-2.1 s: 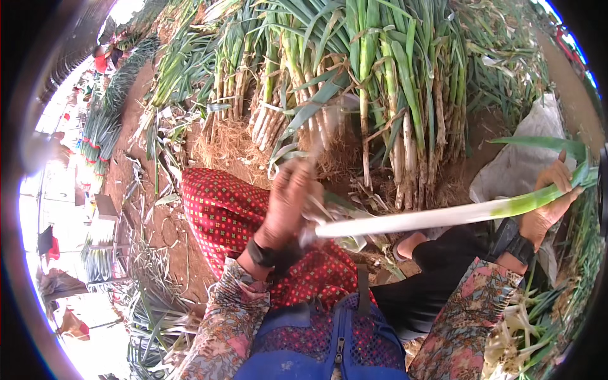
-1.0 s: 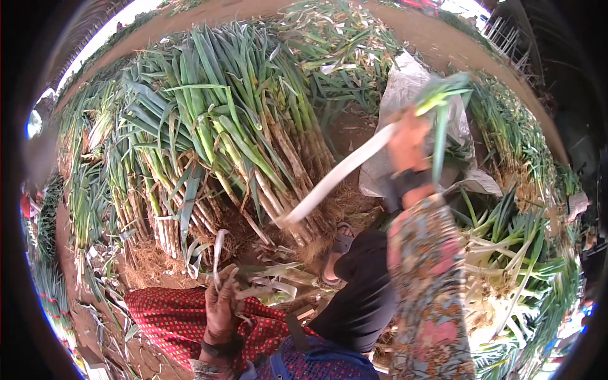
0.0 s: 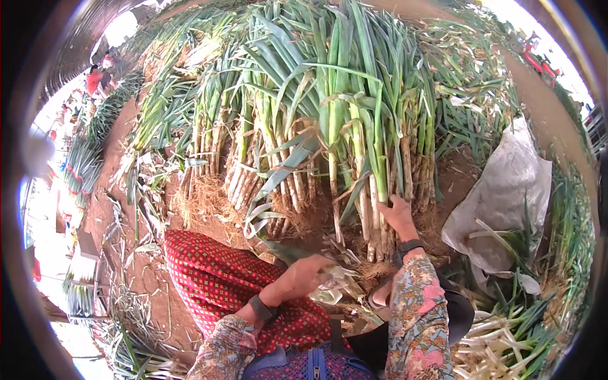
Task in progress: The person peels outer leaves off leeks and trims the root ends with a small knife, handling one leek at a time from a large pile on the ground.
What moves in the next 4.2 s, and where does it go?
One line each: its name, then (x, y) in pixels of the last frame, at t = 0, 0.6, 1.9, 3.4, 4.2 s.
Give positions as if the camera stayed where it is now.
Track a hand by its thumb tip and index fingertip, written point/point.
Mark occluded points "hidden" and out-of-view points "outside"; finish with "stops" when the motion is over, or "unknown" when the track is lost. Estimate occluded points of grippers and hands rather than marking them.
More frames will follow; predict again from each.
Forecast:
slender leek: (382, 180) (373, 203) (404, 263) (387, 245) (408, 230)
left hand: (331, 276)/(334, 263) (360, 266)/(353, 247) (384, 280)/(383, 267) (375, 264)/(374, 250) (332, 252)/(330, 233)
right hand: (377, 208)/(388, 196) (369, 179)/(365, 174) (413, 198)/(401, 195) (385, 208)/(387, 199) (438, 184)/(420, 174)

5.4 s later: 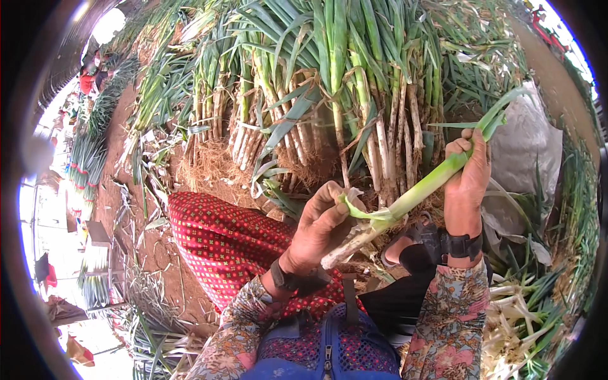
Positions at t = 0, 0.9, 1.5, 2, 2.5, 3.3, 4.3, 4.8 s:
slender leek: (432, 182) (445, 178) (445, 169) (441, 170) (430, 177) (438, 178) (410, 152) (552, 269)
left hand: (343, 207)/(343, 198) (387, 230)/(388, 222) (367, 209)/(364, 188) (390, 223)/(385, 212) (314, 192)/(306, 194) (366, 228)/(366, 222) (333, 213)/(338, 211) (339, 210)/(343, 208)
right hand: (478, 130)/(478, 130) (486, 127)/(485, 126) (516, 135)/(496, 112) (489, 132)/(469, 125) (490, 126)/(489, 128) (477, 123)/(472, 125) (446, 117)/(455, 115) (592, 260)/(594, 255)

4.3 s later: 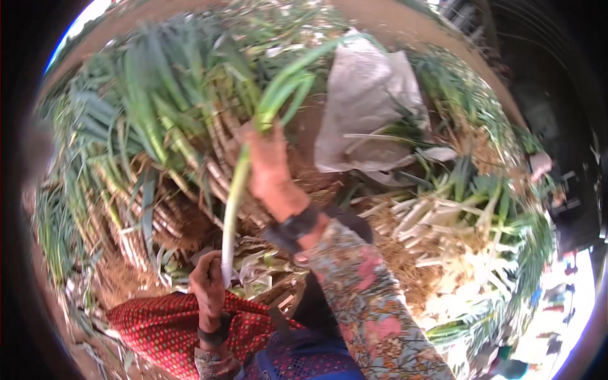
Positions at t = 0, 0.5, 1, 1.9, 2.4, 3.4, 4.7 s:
slender leek: (242, 171) (452, 166) hidden hidden hidden hidden hidden
leek with broad green leaves: hidden hidden hidden (237, 157) (198, 170) (223, 184) (240, 188)
thick leafy leek: hidden hidden hidden hidden (193, 173) (182, 203) (182, 203)
left hand: (219, 258)/(223, 254) (222, 253)/(226, 249) (247, 260)/(249, 253) (223, 247)/(225, 239) (216, 198)/(221, 196) (251, 256)/(234, 229) (237, 225)/(233, 216)
right hand: (254, 122)/(267, 112) (493, 127)/(493, 122) (554, 220)/(558, 210) (247, 194)/(256, 173) (228, 248)/(227, 243) (215, 118)/(190, 136) (257, 131)/(254, 130)

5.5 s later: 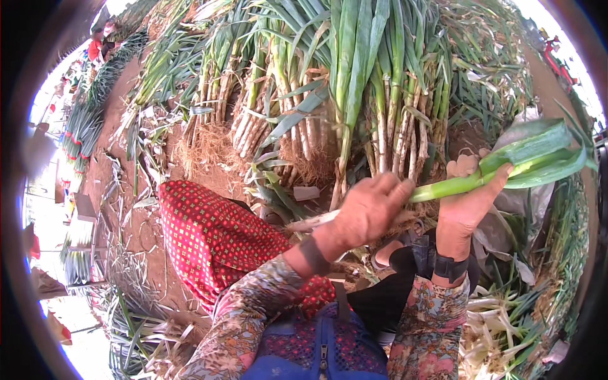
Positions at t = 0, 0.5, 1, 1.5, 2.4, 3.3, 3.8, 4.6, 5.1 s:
leek with broad green leaves: (437, 190) (433, 202) (430, 207) (479, 214) (462, 195) (535, 231) hidden hidden hidden
thick leafy leek: (347, 138) (347, 138) (347, 138) (347, 138) (347, 138) (347, 138) (347, 138) (362, 124) (410, 90)
left hand: (404, 208)/(404, 180) (390, 191)/(388, 199) (387, 197)/(383, 197) (290, 171)/(286, 172) (356, 213)/(359, 203) (308, 235)/(308, 214) (348, 254)/(352, 239) (342, 197)/(329, 172) (367, 179)/(361, 154)
right hand: (514, 170)/(485, 154) (514, 179)/(468, 165) (524, 183)/(479, 169) (560, 211)/(537, 198) (547, 179)/(527, 163) (564, 198)/(569, 200) (417, 122)/(416, 117) (357, 122)/(355, 121) (415, 66)/(403, 54)

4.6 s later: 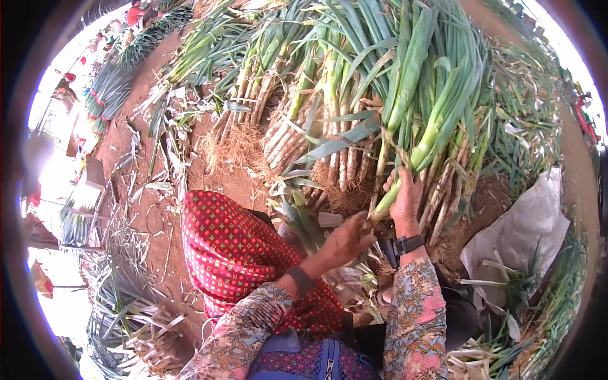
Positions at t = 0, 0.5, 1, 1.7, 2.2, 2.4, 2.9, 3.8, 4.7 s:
thick leafy leek: (409, 171) (471, 162) (466, 187) (463, 205) (484, 218) (462, 211) (452, 205) (469, 227) (516, 272)
left hand: (371, 239)/(364, 211) (407, 237)/(406, 209) (442, 241)/(449, 205) (415, 271)/(419, 256) (338, 230)/(331, 215) (421, 256)/(424, 227) (411, 251)/(411, 238) (415, 247)/(415, 244) (289, 196)/(285, 186)
right hand: (403, 168)/(401, 165) (492, 152)/(479, 128) (489, 190)/(472, 168) (475, 204)/(466, 184) (515, 218)/(499, 192) (499, 218)/(484, 192) (454, 216)/(464, 188) (491, 216)/(488, 204) (560, 285)/(556, 278)

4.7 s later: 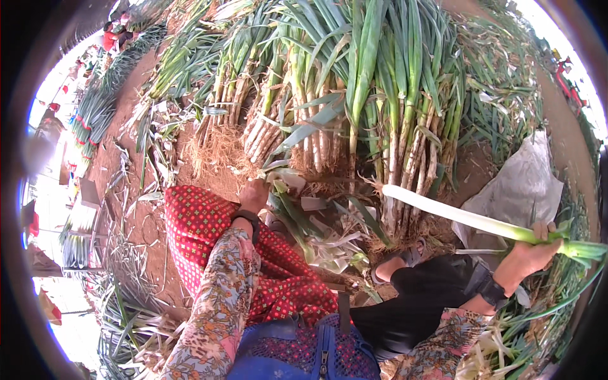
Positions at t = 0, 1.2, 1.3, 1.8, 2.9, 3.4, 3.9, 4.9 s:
thick leafy leek: (508, 231) (463, 195) (455, 195) (433, 190) (458, 194) (433, 188) (457, 201) (443, 206)
torn green leek leaf: hidden hidden hidden (424, 174) (392, 216) (336, 204) stops
left hand: (275, 188)/(270, 179) (429, 219)/(437, 199) (435, 222)/(443, 202) (418, 217)/(414, 204) (370, 248)/(378, 231) (387, 216)/(393, 186) (362, 204)/(362, 204) (399, 237)/(404, 224)
right hand: (559, 235)/(553, 228) (481, 187)/(463, 172) (472, 186)/(453, 174) (440, 177)/(430, 165) (469, 169)/(467, 168) (464, 178)/(433, 160) (484, 174)/(481, 170) (461, 182)/(483, 163)

